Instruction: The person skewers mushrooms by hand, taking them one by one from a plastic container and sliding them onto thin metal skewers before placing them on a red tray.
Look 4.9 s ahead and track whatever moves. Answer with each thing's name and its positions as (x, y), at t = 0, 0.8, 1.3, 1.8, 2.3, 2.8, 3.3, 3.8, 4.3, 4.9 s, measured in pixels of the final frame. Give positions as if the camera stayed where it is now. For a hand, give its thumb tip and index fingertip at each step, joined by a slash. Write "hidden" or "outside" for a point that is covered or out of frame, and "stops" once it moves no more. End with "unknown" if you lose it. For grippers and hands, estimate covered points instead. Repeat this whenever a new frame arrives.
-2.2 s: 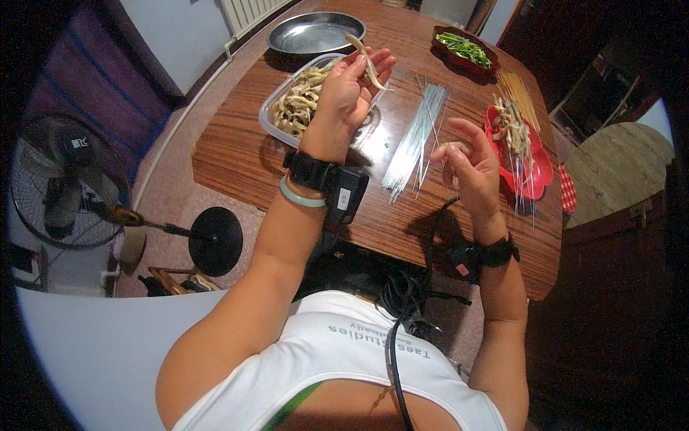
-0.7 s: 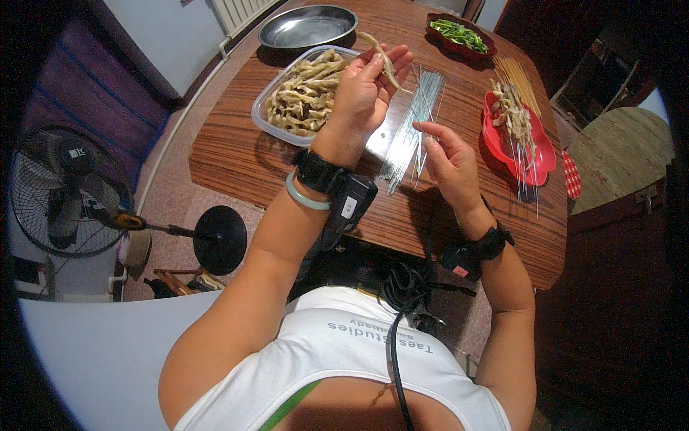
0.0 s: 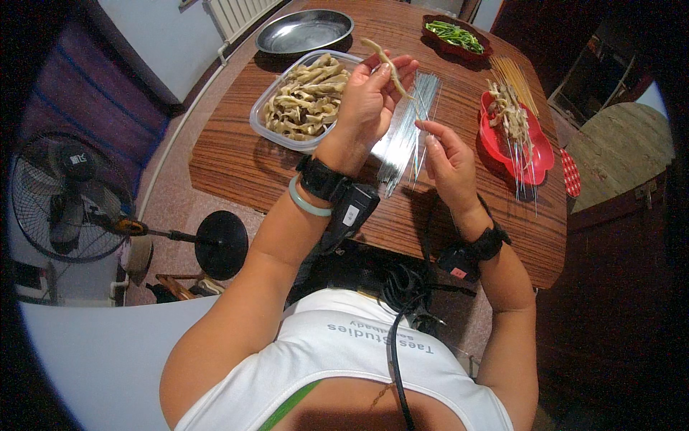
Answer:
long pale mushroom strip: (390, 67) (392, 71) (388, 68) (407, 82) (386, 69) (406, 81) (417, 76) stops
left hand: (387, 61)/(387, 54) (380, 61)/(390, 58) (377, 57)/(389, 58) (401, 71)/(412, 75) (376, 58)/(386, 61) (400, 71)/(408, 74) (295, 47)/(303, 40) (275, 83)/(275, 80) (279, 91)/(282, 85) (295, 92)/(292, 88)

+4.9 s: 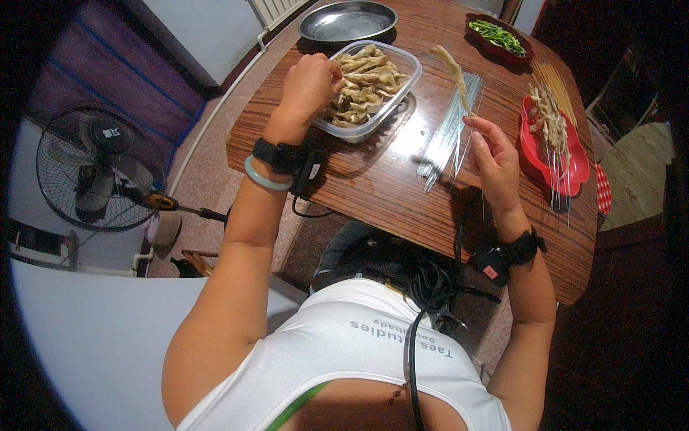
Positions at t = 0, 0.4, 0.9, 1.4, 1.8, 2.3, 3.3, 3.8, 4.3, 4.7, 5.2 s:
long pale mushroom strip: (457, 73) (458, 74) (454, 75) (459, 72) (462, 70) (466, 67) (441, 88) (442, 87) (442, 86) stops
short brownish mushroom strip: hidden hidden hidden hidden (348, 63) (395, 44) (407, 37) (408, 37) (411, 38) (418, 41) (420, 42)
left hand: (339, 80)/(335, 76) (331, 70)/(326, 66) (335, 87)/(335, 81) (336, 75)/(334, 70) (340, 67)/(342, 60) (387, 36)/(399, 37) (393, 25)/(407, 25) (397, 26)/(410, 25) (402, 28)/(417, 30) (413, 30)/(427, 33) (415, 31)/(430, 38)

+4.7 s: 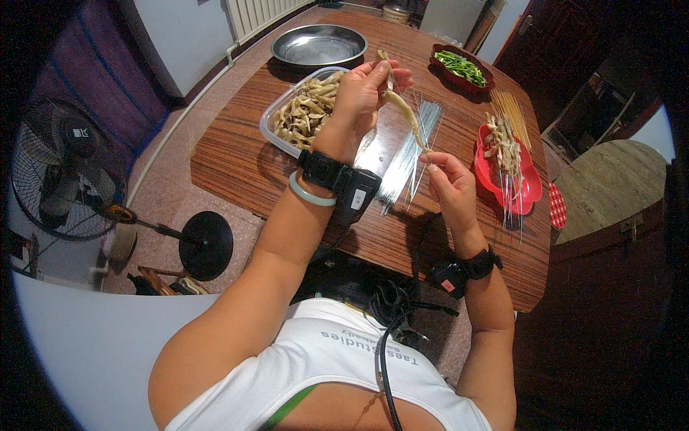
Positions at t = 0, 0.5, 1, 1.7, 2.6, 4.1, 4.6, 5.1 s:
long pale mushroom strip: (409, 114) (410, 114) (412, 114) (413, 113) (407, 108) (499, 111) (504, 148) hidden
thin metal skewer: (430, 162) (430, 160) (431, 160) (431, 160) (425, 157) (502, 142) (514, 174) hidden
short brownish mushroom strip: (388, 71) (389, 72) (395, 75) (397, 76) (391, 67) (497, 76) (496, 122) hidden
left hand: (385, 60)/(397, 64) (386, 61)/(399, 69) (395, 65)/(405, 74) (388, 60)/(404, 70) (400, 68)/(398, 65) (400, 66)/(411, 78) (399, 64)/(415, 81) (406, 69)/(419, 82)
right hand: (430, 167)/(423, 160) (431, 168)/(423, 160) (431, 168)/(424, 159) (433, 165)/(425, 157) (426, 169)/(418, 156) (496, 146)/(492, 139) (518, 173)/(518, 169) (521, 173)/(526, 167)

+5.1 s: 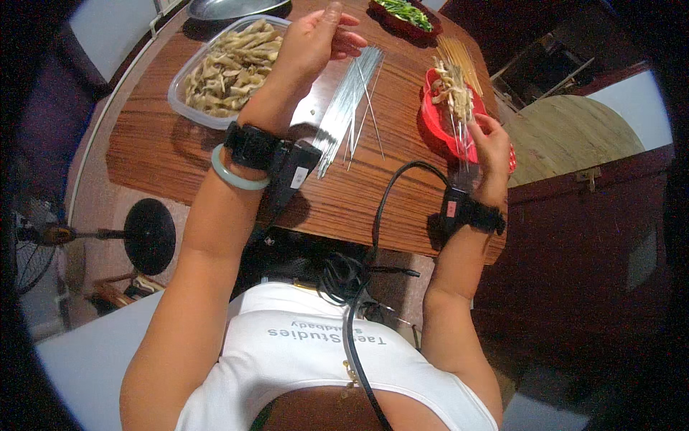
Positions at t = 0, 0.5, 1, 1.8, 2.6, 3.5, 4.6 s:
thin metal skewer: (375, 121) (375, 121) (375, 121) hidden (378, 109) (392, 120) (336, 121)
slender pale mushroom strip: hidden hidden hidden hidden hidden (238, 15) (271, 1)
left hand: (338, 6)/(353, 21) outside/(351, 15) (338, 3)/(354, 23) outside (234, 41)/(234, 36) (234, 18)/(232, 20) outside
right hand: (472, 118)/(477, 112) (542, 421)/(534, 406) (561, 407)/(556, 413) (356, 99)/(368, 95) (376, 109)/(389, 108) (386, 108)/(382, 99) (341, 125)/(321, 120)

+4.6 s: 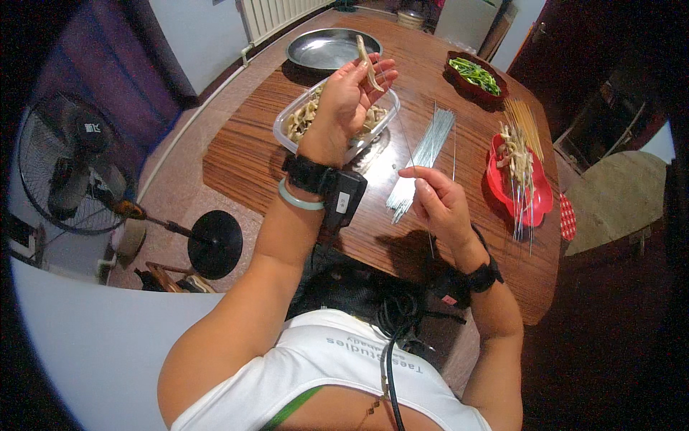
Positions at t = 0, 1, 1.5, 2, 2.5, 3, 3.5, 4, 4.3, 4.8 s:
thin metal skewer: (416, 176) (413, 173) (413, 171) (416, 170) (418, 168) (419, 167) (421, 166) (422, 165) (422, 167) (428, 167)
slender pale mushroom strip: (368, 65) (359, 60) (366, 63) (376, 64) (386, 72) (376, 73) (385, 76) (384, 79) (387, 82) (411, 100)
left hand: (363, 61)/(377, 57) (353, 55)/(370, 51) (359, 57)/(376, 56) (373, 61)/(388, 62) (384, 67)/(398, 73) (373, 61)/(388, 71) (384, 65)/(399, 77) (375, 62)/(393, 72) (380, 66)/(397, 76) (408, 82)/(422, 98)
right hand: (419, 181)/(404, 175) (417, 184)/(403, 179) (417, 184)/(404, 178) (419, 183)/(407, 177) (423, 181)/(410, 175) (423, 180)/(412, 174) (425, 180)/(413, 173) (425, 178)/(414, 170) (425, 179)/(416, 170) (430, 175)/(421, 169)

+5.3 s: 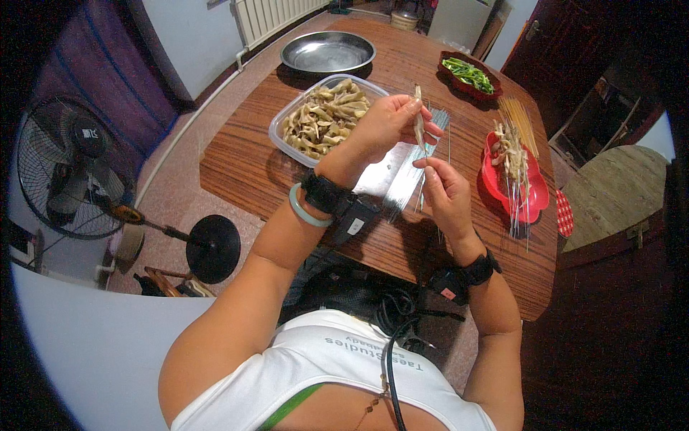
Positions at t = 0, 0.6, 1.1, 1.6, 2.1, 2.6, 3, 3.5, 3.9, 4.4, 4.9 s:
thin metal skewer: (428, 168) (425, 167) (425, 164) (441, 157) hidden hidden hidden hidden hidden (450, 179) (437, 186)
slender pale mushroom strip: (419, 116) (410, 109) (409, 109) (430, 105) hidden hidden hidden hidden hidden (443, 134) (417, 145)
short wide mushroom piece: hidden hidden hidden hidden hidden hidden (355, 99) (350, 65) (376, 68) (399, 84) (379, 75)
left hand: (418, 99)/(427, 116) (408, 90)/(418, 104) (410, 90)/(419, 105) (406, 85)/(415, 99) (333, 95)/(336, 90) (342, 111)/(345, 106) (346, 112)/(351, 100) (344, 81)/(344, 78) (381, 68)/(391, 72) (401, 84)/(409, 85) (371, 71)/(387, 71)
right hand: (428, 171)/(417, 167) (435, 159)/(414, 157) (428, 167)/(414, 148) (444, 160)/(431, 147) (579, 368)/(583, 362) (569, 384)/(567, 383) (571, 387)/(564, 388) (595, 384)/(583, 392) (597, 220)/(579, 214) (447, 170)/(428, 177) (433, 187)/(418, 190)

